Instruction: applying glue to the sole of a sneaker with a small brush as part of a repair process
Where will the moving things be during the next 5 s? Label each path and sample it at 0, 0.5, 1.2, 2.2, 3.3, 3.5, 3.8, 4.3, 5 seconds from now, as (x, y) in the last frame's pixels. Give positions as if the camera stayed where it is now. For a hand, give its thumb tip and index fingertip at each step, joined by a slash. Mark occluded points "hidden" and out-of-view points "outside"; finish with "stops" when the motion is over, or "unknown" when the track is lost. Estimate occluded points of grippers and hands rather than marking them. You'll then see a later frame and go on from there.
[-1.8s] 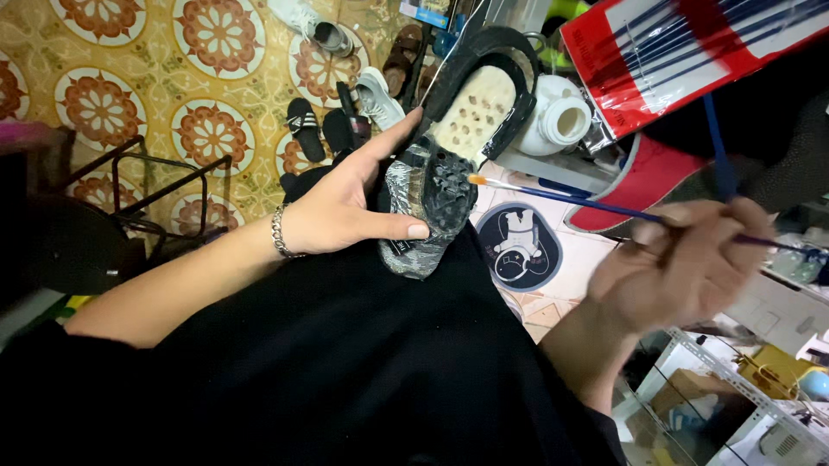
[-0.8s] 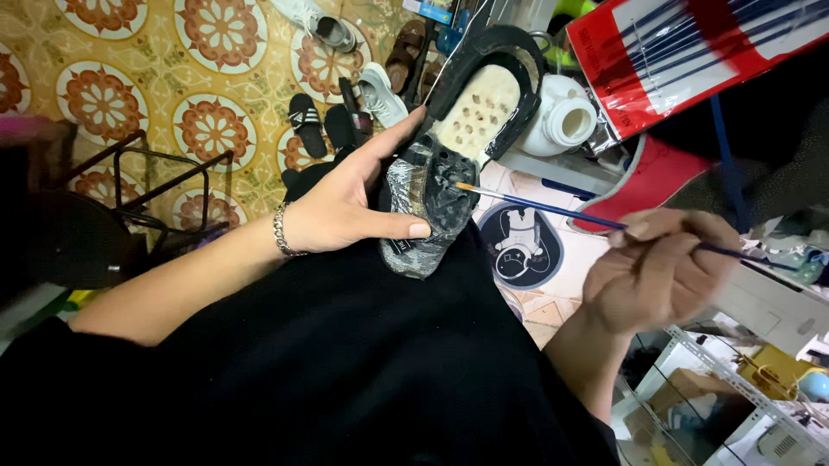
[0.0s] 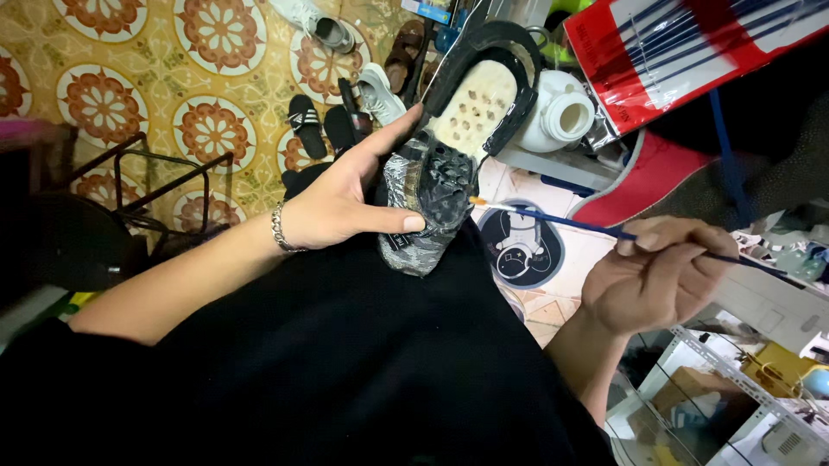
small blue-handled paintbrush: (630, 238) (615, 227) (710, 217) (732, 185) (623, 243) (589, 233) (609, 232) (612, 235) (608, 241)
right hand: (689, 237)/(700, 228) (668, 233)/(669, 236) (803, 255)/(815, 234) outside (682, 242)/(702, 234) (642, 235)/(647, 234) (672, 229)/(689, 225) (673, 230)/(688, 220) (677, 236)/(680, 233)

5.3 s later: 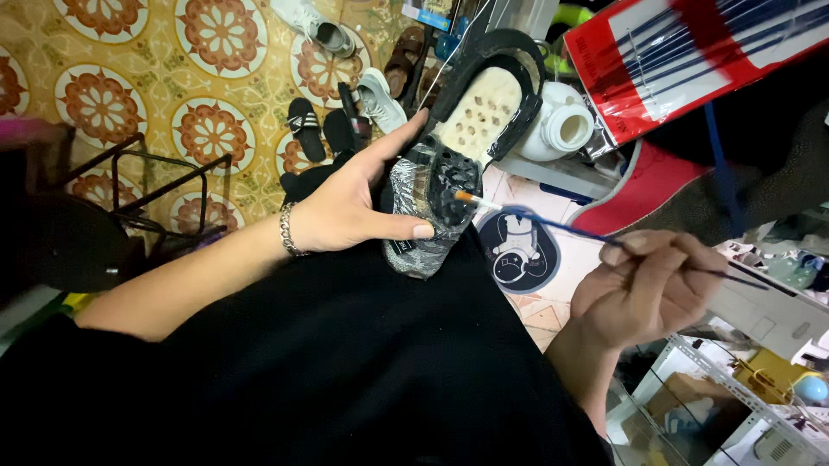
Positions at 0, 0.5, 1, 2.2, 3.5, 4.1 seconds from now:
small blue-handled paintbrush: (611, 242) (592, 246) (618, 258) (601, 248) (745, 204) (685, 210)
left hand: (425, 228)/(423, 114) (424, 229)/(422, 116) (426, 228)/(424, 115) (429, 227)/(422, 115) (448, 239)/(391, 209) (442, 228)/(444, 208)
right hand: (674, 246)/(681, 242) (642, 252)/(650, 257) (677, 257)/(680, 270) (634, 245)/(656, 263) outside (768, 226)/(803, 204)

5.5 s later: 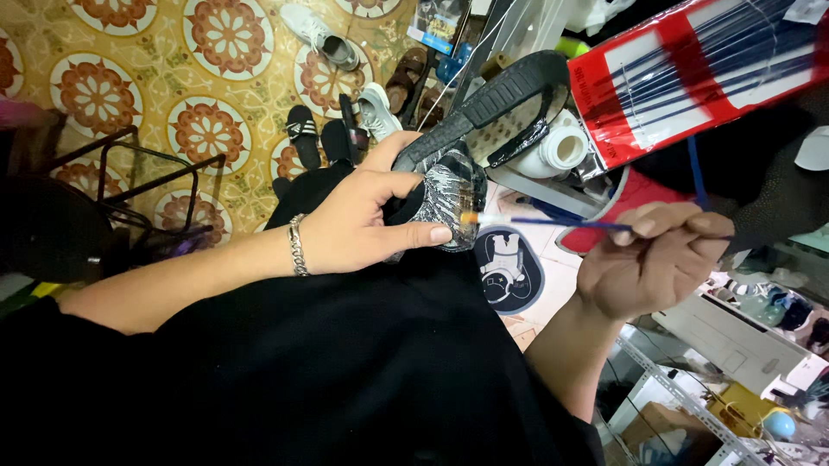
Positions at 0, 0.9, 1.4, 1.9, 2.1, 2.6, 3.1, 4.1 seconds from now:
gray knit sneaker with black sole: (465, 162) (464, 163) (459, 158) (457, 161) (454, 164) (456, 163) (452, 174) (443, 182)
small blue-handled paintbrush: (598, 225) (606, 242) (705, 234) (620, 156) (624, 163) (732, 237) (727, 250) (628, 251)
left hand: (443, 236)/(442, 217) (441, 236)/(438, 222) (428, 232)/(431, 214) (422, 248)/(410, 222) (422, 255)/(410, 227) (425, 246)/(432, 214) (429, 239)/(408, 229) (428, 223)/(403, 222)
right hand: (673, 219)/(694, 217) (682, 231)/(692, 240) (788, 268)/(787, 251) (604, 141)/(600, 126) (630, 149)/(630, 135) (825, 265)/(827, 242) (803, 295)/outside (708, 256)/(726, 244)

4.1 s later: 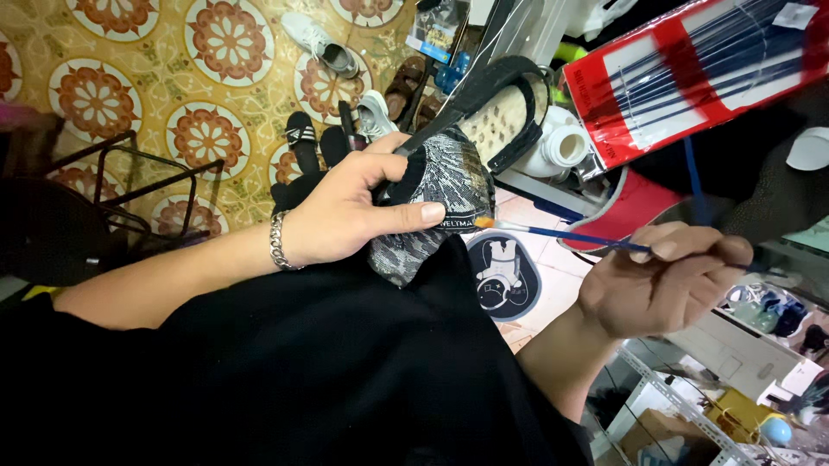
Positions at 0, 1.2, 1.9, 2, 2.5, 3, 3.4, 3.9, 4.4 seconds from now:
gray knit sneaker with black sole: (449, 175) (451, 172) (446, 168) (443, 166) (446, 161) (449, 139) (443, 94) (446, 191) (446, 194)
small blue-handled paintbrush: (628, 246) (616, 219) (611, 224) (644, 228) (643, 188) (650, 178) (740, 227) (719, 231) (712, 226)
left hand: (435, 214)/(410, 214) (431, 188)/(435, 192) (422, 180)/(427, 183) (417, 177)/(424, 184) (412, 241)/(433, 170) (421, 171)/(404, 147) (393, 105)/(380, 94) (414, 89)/(407, 110) (450, 171)/(416, 136)
right hand: (706, 249)/(723, 237) (713, 241)/(717, 217) (691, 238)/(693, 223) (732, 268)/(731, 239) (658, 177)/(665, 171) (666, 166)/(672, 159) (792, 233)/(797, 221) (791, 247)/(787, 234) (778, 255)/(794, 234)

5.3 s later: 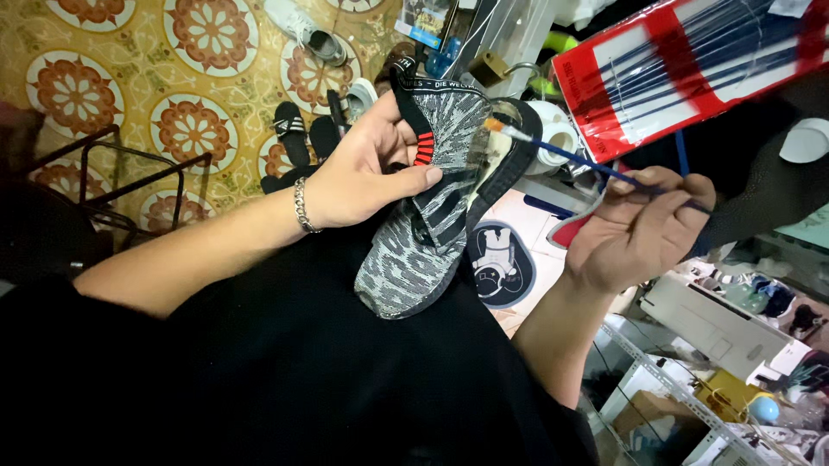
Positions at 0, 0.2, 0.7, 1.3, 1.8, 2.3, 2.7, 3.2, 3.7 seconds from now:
small blue-handled paintbrush: (601, 170) (594, 174) (596, 160) (596, 165) (603, 167) (602, 194) (596, 192) (597, 194) (605, 203)
right hand: (677, 196)/(688, 176) (673, 191)/(681, 174) (673, 184)/(676, 166) (677, 186)/(678, 168) (685, 190)/(688, 182) (688, 202)/(687, 197) (687, 202)/(685, 192) (696, 202)/(679, 190) (693, 211)/(687, 208)

